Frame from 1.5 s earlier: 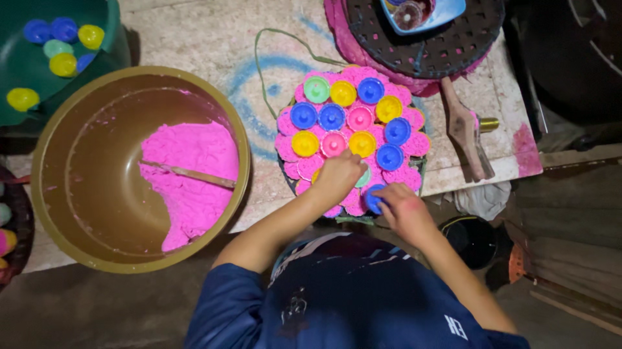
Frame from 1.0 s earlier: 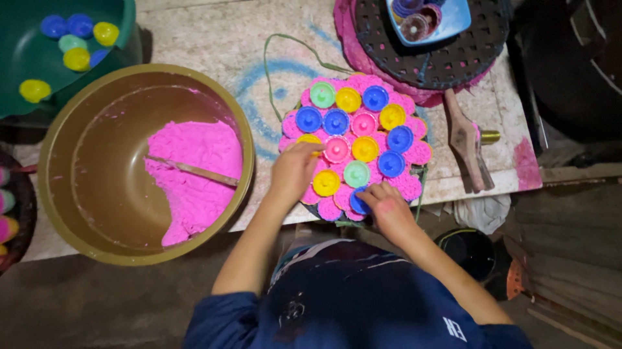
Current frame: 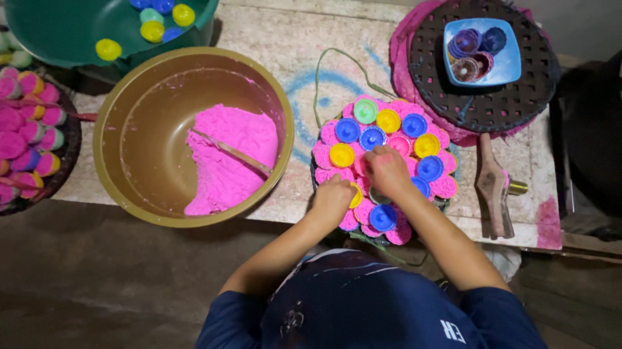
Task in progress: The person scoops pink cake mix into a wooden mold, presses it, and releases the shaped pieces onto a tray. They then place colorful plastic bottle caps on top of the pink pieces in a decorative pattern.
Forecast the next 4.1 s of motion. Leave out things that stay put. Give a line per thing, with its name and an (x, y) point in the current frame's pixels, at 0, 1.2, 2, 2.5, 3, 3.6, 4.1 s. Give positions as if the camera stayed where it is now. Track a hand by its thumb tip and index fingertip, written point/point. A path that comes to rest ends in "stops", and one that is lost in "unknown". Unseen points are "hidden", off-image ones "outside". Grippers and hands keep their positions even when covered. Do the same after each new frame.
wooden dough press: (492, 182) (492, 182) (492, 182) (492, 182) (533, 160) (243, 241) (102, 232)
yellow plastic cap: (355, 196) (341, 201) (340, 207) (348, 200) stops
left hand: (347, 197)/(349, 195) (334, 196)/(335, 185) (333, 200)/(328, 197) (364, 194)/(367, 185) (395, 208)/(393, 196) (276, 222)/(272, 216) (89, 233)/(113, 220)
right hand: (368, 170)/(366, 164) (338, 160)/(338, 150) (392, 189)/(392, 182) (446, 185)/(457, 173) (513, 191)/(529, 180) (228, 252)/(210, 212) (172, 228)/(163, 203)

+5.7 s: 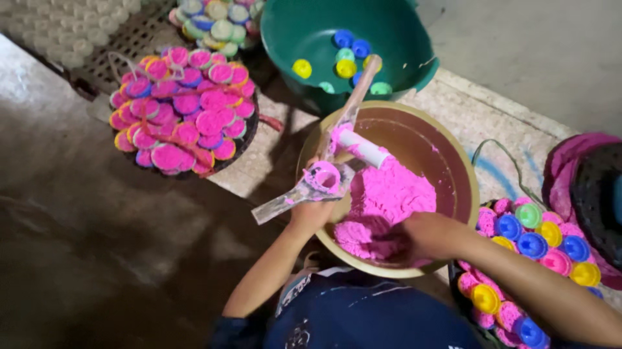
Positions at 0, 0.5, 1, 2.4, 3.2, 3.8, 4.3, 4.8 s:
wooden dough press: (328, 170) (362, 191) (364, 186) (328, 148) (341, 129) (349, 122) (336, 114) (504, 250)
flat metal spatula: (387, 236) (402, 188) (384, 198) (402, 175) (377, 191) (380, 189) (424, 210) (384, 247)
pink cake dough: (387, 208) (390, 226) (386, 232) (389, 219) (373, 214) (375, 206) (391, 193) (391, 193)
left hand: (345, 187)/(337, 172) (365, 207)/(367, 163) (363, 183)/(370, 160) (336, 159)/(321, 128) (344, 146)/(320, 95) (344, 130)/(338, 87) (342, 129)/(343, 105) (428, 259)/(441, 250)
right hand: (397, 260)/(386, 237) (447, 211)/(415, 187) (423, 224)/(410, 203) (439, 206)/(434, 187) (379, 201)/(381, 182) (383, 200)/(380, 184) (425, 229)/(413, 219) (593, 237)/(594, 175)

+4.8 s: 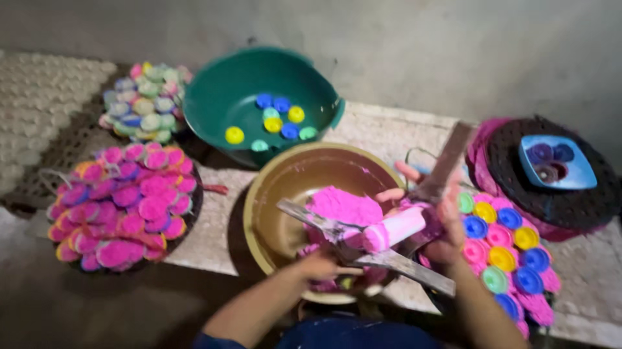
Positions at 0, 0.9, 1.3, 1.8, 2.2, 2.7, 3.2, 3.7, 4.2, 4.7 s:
wooden dough press: (394, 238) (598, 280) (539, 262) (506, 251) (508, 251) (510, 245) (520, 238) (514, 243) (557, 242) (603, 272)
flat metal spatula: (345, 271) (369, 232) stops
yellow plastic cap: (447, 283) (447, 283) (447, 283) (447, 283) (447, 283) (447, 283) (447, 283) (448, 267) (456, 278) (467, 284)
left hand: (367, 268)/(377, 256) (569, 288)/(580, 226) (459, 211)/(475, 210) (436, 208)/(446, 210) (438, 204)/(451, 208) (443, 199)/(454, 202) (452, 193)/(462, 196) (446, 239)/(456, 242) (466, 292)/(465, 282) (475, 305)/(485, 297)
right hand: (449, 205)/(440, 157) outside/(586, 322) (573, 269)/(558, 303) (537, 264)/(534, 286) (535, 266)/(520, 284) (534, 259)/(535, 283) (547, 255)/(542, 277) (551, 259)/(525, 265) (603, 279)/(551, 281) outside/(581, 295)

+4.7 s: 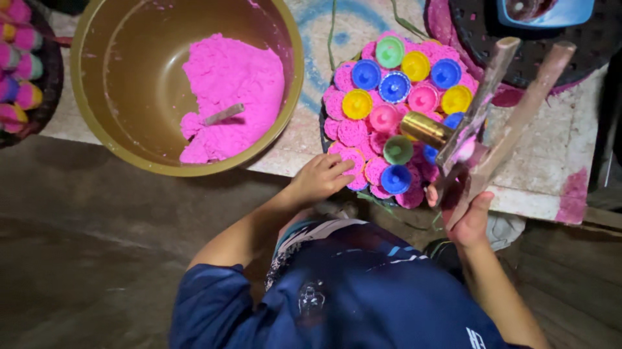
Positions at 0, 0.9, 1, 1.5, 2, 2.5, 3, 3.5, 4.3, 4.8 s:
wooden dough press: (474, 150) (414, 133) (418, 116) (408, 91) (411, 86) (409, 76) (415, 78) (457, 67) (78, 165) (99, 113)
left hand: (341, 184)/(353, 176) (343, 46)/(384, 47) (341, 33)/(371, 48) (337, 22)/(352, 43) (344, 21)/(355, 40) (342, 10)/(355, 29) (345, 17)/(374, 31) (352, 121)/(344, 81) (99, 161)/(95, 137) (113, 117)/(117, 102)
right hand: (496, 198)/(447, 174) (451, 148)/(428, 172) (455, 127)/(443, 159) (439, 104)/(444, 131) (441, 99)/(446, 124) (438, 91)/(445, 113) (444, 96)/(450, 119) (481, 108)/(461, 118) (87, 36)/(90, 30) outside

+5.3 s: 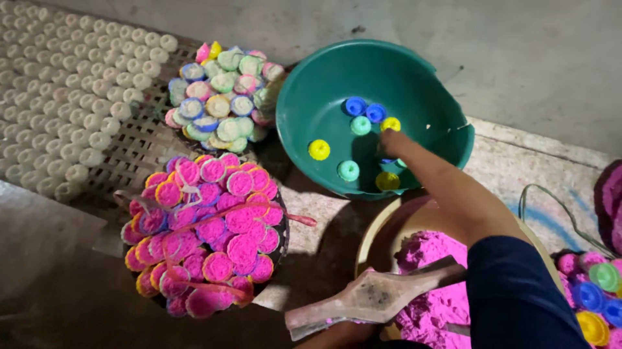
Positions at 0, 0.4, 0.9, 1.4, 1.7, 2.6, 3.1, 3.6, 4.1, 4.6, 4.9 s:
wooden dough press: (374, 296) (364, 278) (354, 275) (349, 265) (349, 268) (350, 271) (351, 268) (354, 276) (346, 272) (404, 297) outside
yellow plastic cap: (382, 140) (403, 141) outside outside outside outside outside outside outside outside outside
blue plastic cap: (387, 158) (393, 143) outside hidden hidden outside outside outside outside outside outside
left hand: (398, 299)/(399, 285) (380, 287)/(382, 280) (381, 274)/(379, 268) (371, 266)/(369, 266) (372, 265)/(371, 265) (372, 272)/(370, 271) (373, 271)/(373, 267) (377, 275)/(376, 270) (370, 272)/(368, 266) (430, 285)/(422, 268) outside
right hand: (377, 152)/(383, 144) (396, 160)/(404, 125) outside outside outside outside outside outside outside outside outside

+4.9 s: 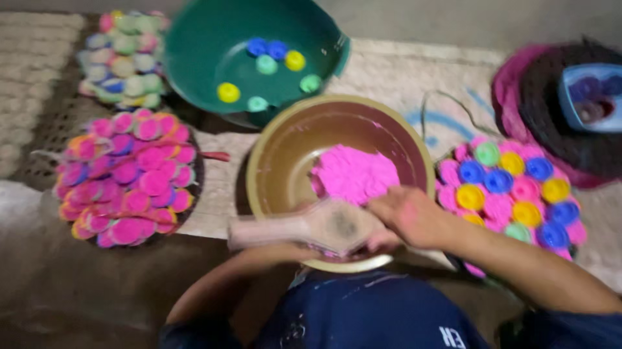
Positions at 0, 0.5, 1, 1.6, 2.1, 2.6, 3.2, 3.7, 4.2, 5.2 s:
wooden dough press: (335, 229) (313, 292) (292, 216) (280, 211) (278, 200) (314, 195) (288, 186) (268, 176) (294, 192) (300, 186)
flat metal spatula: (360, 212) (360, 212) (360, 212) (360, 212) (364, 230) (344, 216) (314, 193) (334, 181) (317, 200) (370, 196)
pink cake dough: (355, 176) (355, 176) (355, 176) (355, 176) (344, 204) (324, 245) (265, 269) stops
left hand: (373, 253)/(375, 247) (300, 270)/(317, 254) (286, 243)/(300, 235) (300, 220)/(298, 213) (296, 202)/(289, 202) (327, 213)/(319, 181) (303, 197)/(292, 175) (284, 188)/(279, 172) (295, 198)/(297, 182) (305, 186)/(294, 160)
right hand: (367, 255)/(366, 214) (360, 290)/(369, 275) (370, 162)/(358, 156) (362, 204)/(357, 201) (374, 240)/(375, 233) (356, 202)/(348, 193) (354, 204)/(339, 187) (372, 198)/(355, 180) (354, 209)/(338, 197) (320, 196)/(322, 191)

